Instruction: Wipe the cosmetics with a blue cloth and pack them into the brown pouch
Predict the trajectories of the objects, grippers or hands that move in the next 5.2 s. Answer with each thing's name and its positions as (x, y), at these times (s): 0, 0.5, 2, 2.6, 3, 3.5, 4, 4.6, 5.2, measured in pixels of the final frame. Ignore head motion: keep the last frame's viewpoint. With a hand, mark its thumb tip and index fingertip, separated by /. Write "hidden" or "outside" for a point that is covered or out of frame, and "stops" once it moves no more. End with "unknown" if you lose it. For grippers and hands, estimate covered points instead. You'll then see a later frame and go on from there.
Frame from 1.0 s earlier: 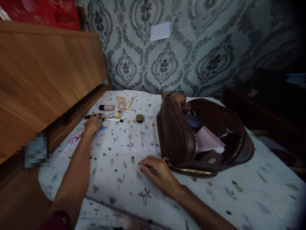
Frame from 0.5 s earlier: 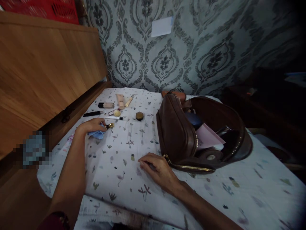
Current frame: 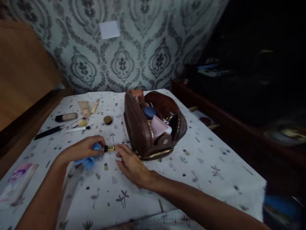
blue cloth: (89, 160) (97, 160) (107, 151) (113, 151) (114, 151) (116, 149) (118, 147) (130, 145) (149, 132)
small bottle with gold cap: (109, 149) (116, 156) (117, 163) (120, 162) (122, 161) (120, 157) (119, 159) (135, 157) (207, 111)
pale pink tube: (158, 127) (158, 127) (158, 127) (158, 127) (158, 127) (158, 127) (158, 127) (158, 127) (156, 133)
left hand: (104, 152)/(104, 148) (112, 153)/(112, 152) (108, 139)/(113, 141) (122, 148)/(117, 150) (121, 145)/(117, 147) unknown
right hand: (117, 161)/(111, 148) (117, 160)/(113, 155) (113, 156)/(115, 157) (111, 166)/(117, 166) (113, 177)/(118, 160) (124, 162)/(118, 168) (118, 179)/(118, 167) (144, 170)/(136, 151) (212, 116)/(224, 88)

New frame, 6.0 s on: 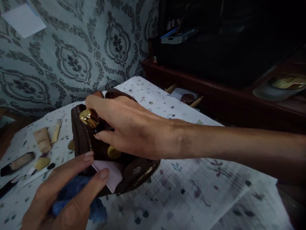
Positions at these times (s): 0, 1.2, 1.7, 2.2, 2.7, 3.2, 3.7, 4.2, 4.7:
pale pink tube: (110, 174) (112, 169) (113, 174) (112, 171) (114, 167) (112, 168) stops
left hand: (83, 186)/(93, 174) (79, 188)/(104, 171) (88, 195)/(103, 173) (88, 193)/(104, 174) (81, 188)/(105, 173) (78, 185)/(105, 172) (80, 186)/(106, 172) (81, 187)/(105, 173) (83, 193)/(101, 175)
right hand: (97, 126)/(97, 123) (93, 130)/(93, 135) (116, 128)/(121, 141) (106, 134)/(108, 145) (89, 125)/(105, 137) (99, 139)/(94, 141) (103, 146)/(102, 143) (104, 139)/(98, 144) (104, 136)/(98, 139)

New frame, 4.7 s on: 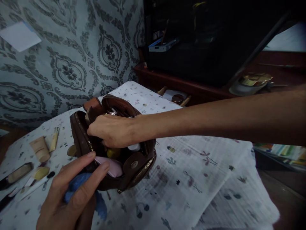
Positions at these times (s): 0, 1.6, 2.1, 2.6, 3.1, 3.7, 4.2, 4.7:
jar with dark blue lid: hidden hidden hidden hidden (105, 128) (106, 126) (92, 113) (91, 115)

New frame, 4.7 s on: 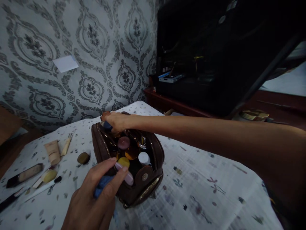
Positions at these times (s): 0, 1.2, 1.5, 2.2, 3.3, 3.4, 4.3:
jar with dark blue lid: (108, 127) hidden hidden hidden hidden hidden (121, 144)
right hand: (117, 134)/(107, 125) (104, 133)/(95, 126) (101, 133)/(102, 129) (111, 136)/(114, 143) (104, 132)/(103, 132) (103, 134)/(104, 134) (126, 149)/(121, 146)

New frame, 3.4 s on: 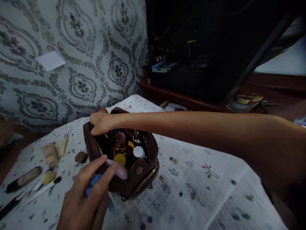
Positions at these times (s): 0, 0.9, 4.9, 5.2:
jar with dark blue lid: hidden (115, 140) (115, 153) (114, 155)
right hand: (95, 131)/(97, 132) (120, 145)/(115, 142) (127, 148)/(129, 149) (123, 146)/(125, 151)

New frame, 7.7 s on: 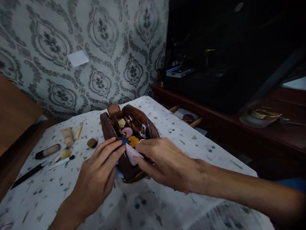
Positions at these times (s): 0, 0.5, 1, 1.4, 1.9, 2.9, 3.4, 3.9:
blue cloth: (118, 173) (112, 201) (86, 188) (75, 183) (70, 167) (64, 169) (77, 185) (85, 189)
small round yellow cosmetic: (65, 153) (65, 153) (65, 153) (65, 153) (65, 153) (72, 156) (94, 173) (97, 178)
left hand: (113, 161)/(126, 149) (106, 185)/(125, 169) unknown
right hand: (135, 156)/(144, 163) (131, 152)/(140, 160) (124, 156)/(126, 162) (95, 206)/(97, 217) (85, 195)/(86, 197) (89, 193)/(86, 197) (96, 181)/(93, 172) (94, 182)/(96, 178)

